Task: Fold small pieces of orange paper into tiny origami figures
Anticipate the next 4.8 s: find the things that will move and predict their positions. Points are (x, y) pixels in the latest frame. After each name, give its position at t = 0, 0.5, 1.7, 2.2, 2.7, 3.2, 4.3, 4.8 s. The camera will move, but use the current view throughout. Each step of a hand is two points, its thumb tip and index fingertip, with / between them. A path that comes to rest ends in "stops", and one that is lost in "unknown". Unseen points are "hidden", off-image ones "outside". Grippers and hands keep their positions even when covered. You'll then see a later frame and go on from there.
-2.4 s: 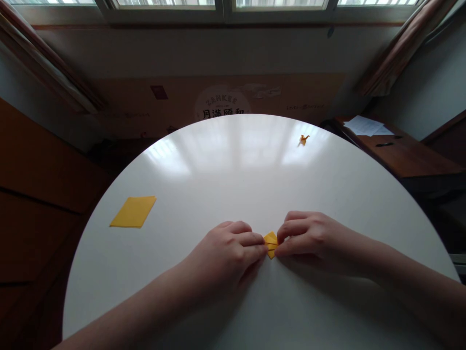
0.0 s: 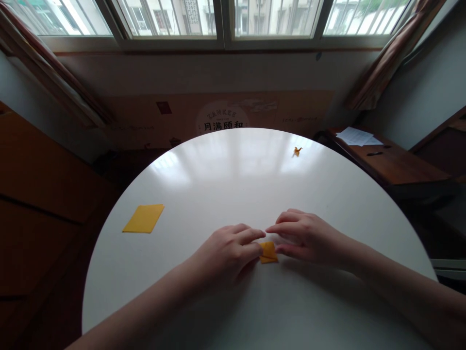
small folded orange origami paper: (269, 253) (267, 256) (262, 223) (255, 222) (258, 222) (271, 209) (269, 237) (269, 231)
left hand: (257, 257)/(264, 258) (232, 215)/(238, 215) (260, 220)/(257, 224) (255, 231)/(254, 231) (253, 229)/(253, 232) (260, 218)/(261, 214) (267, 232)/(265, 241) (265, 226)/(262, 234)
right hand: (278, 248)/(267, 237) (278, 259)/(269, 254) (261, 221)/(264, 224) (255, 227)/(257, 231) (261, 220)/(260, 227) (275, 205)/(271, 208) (272, 236)/(276, 240) (274, 232)/(277, 236)

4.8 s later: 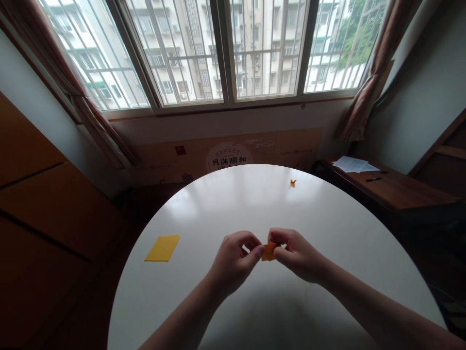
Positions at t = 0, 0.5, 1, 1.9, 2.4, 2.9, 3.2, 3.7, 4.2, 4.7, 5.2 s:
small folded orange origami paper: (269, 252) (262, 232) (266, 234) (266, 245) (265, 247) (262, 243) (262, 244) (263, 247) (264, 247) (265, 252) (266, 257)
left hand: (265, 247)/(263, 255) (258, 232)/(258, 238) (268, 243)/(267, 248) (261, 243)/(267, 244) (261, 242)/(266, 246) (259, 235)/(260, 235) (262, 238)/(263, 245) (264, 239)/(263, 247) (264, 241)/(264, 247) (265, 248)/(263, 255) (269, 252)/(262, 256)
right hand: (273, 253)/(276, 256) (263, 242)/(261, 238) (266, 235)/(269, 241) (263, 241)/(263, 247) (267, 235)/(262, 250) (265, 235)/(262, 246) (264, 238)/(261, 247) (262, 243)/(260, 248) (265, 242)/(264, 248) (264, 249)/(265, 253) (265, 253)/(270, 257)

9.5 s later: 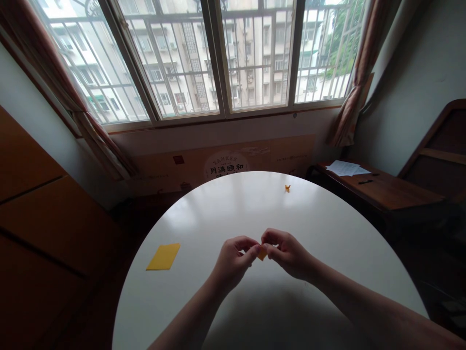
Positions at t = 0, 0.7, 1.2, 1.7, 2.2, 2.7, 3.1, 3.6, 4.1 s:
small folded orange origami paper: (262, 253) (260, 260) (258, 265) (259, 259) (259, 255) (259, 252) (261, 250) (258, 247) (260, 245)
left hand: (261, 247)/(262, 253) (260, 249)/(256, 259) (260, 254)/(253, 263) (258, 251)/(250, 263) (253, 246)/(250, 258) (256, 239)/(255, 252) (257, 245)/(256, 253) (255, 242)/(255, 250) (257, 246)/(258, 246)
right hand: (263, 248)/(265, 252) (259, 252)/(262, 262) (264, 262)/(259, 262) (262, 260)/(257, 265) (267, 236)/(268, 244) (261, 244)/(262, 252) (263, 244)/(265, 252) (259, 248)/(261, 248) (259, 245)/(259, 249)

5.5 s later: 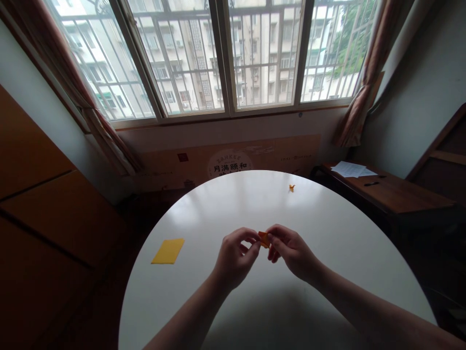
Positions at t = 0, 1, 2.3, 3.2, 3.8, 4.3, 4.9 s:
left hand: (258, 243)/(263, 243) (261, 241)/(264, 240) (259, 243)/(266, 244) (255, 242)/(258, 244) (251, 240)/(255, 240) (250, 241)/(256, 233) (253, 243)/(260, 233)
right hand: (266, 236)/(264, 243) (264, 236)/(261, 243) (265, 237)/(261, 244) (262, 244)/(259, 242) (260, 249)/(256, 237) (260, 246)/(256, 241) (261, 242)/(258, 241)

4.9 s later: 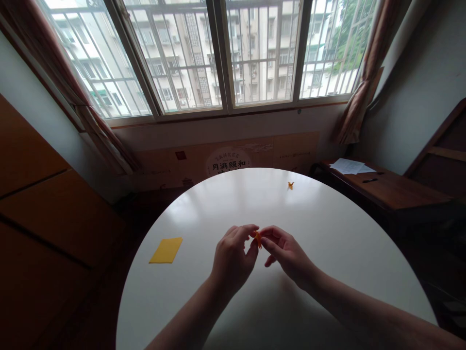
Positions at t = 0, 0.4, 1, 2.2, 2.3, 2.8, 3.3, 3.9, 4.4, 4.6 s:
left hand: (252, 241)/(258, 232) (257, 239)/(265, 234) (257, 239)/(267, 234) (255, 239)/(255, 240) (256, 241)/(258, 241) (258, 236)/(263, 236) (266, 239)/(261, 235) (260, 234)/(255, 236) (261, 237)/(258, 238) (262, 238)/(258, 239)
right hand: (260, 240)/(257, 239) (258, 243)/(256, 242) (262, 238)/(260, 242) (261, 242)/(263, 238) (262, 241)/(265, 240) (264, 237)/(268, 240) (264, 238)/(266, 241) (271, 235)/(263, 234) (267, 241)/(263, 234) (267, 237)/(261, 231)

